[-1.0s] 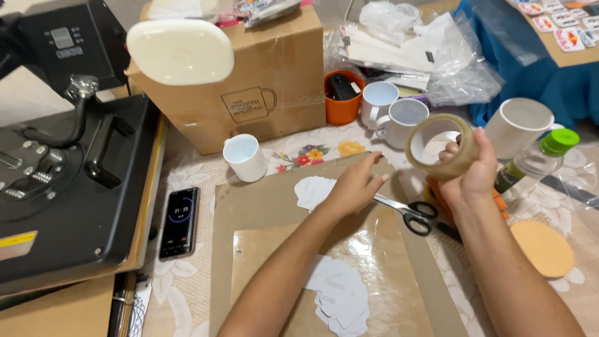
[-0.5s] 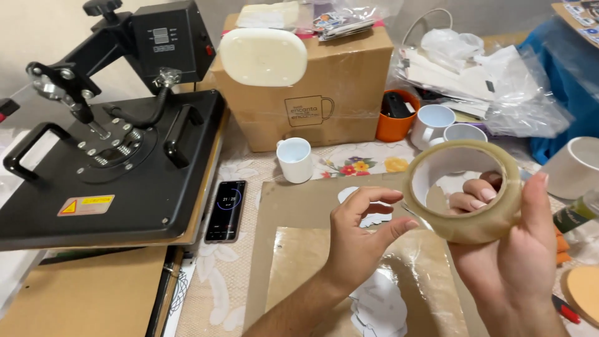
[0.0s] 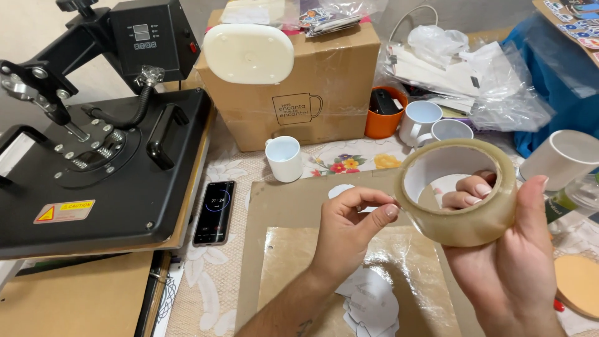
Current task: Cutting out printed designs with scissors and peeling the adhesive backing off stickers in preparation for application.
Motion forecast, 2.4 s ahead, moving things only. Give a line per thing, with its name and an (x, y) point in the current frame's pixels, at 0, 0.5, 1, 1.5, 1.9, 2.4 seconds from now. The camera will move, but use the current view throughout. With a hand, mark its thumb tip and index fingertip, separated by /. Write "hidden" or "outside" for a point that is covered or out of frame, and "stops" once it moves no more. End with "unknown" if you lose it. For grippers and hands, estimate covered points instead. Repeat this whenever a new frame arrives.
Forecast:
roll of clear packing tape: (455, 193) (453, 186) (446, 176) (458, 182) (447, 181) (447, 172)
left hand: (396, 209)/(393, 202) (390, 207)/(391, 208) (384, 212)/(390, 216) (390, 199)/(377, 195) (385, 195)/(372, 192) (379, 199)/(371, 194)
right hand: (542, 175)/(494, 177) (535, 171)/(490, 170) (526, 165)/(480, 159) (473, 206)/(484, 168) (466, 202)/(472, 167) (448, 190)/(461, 159)

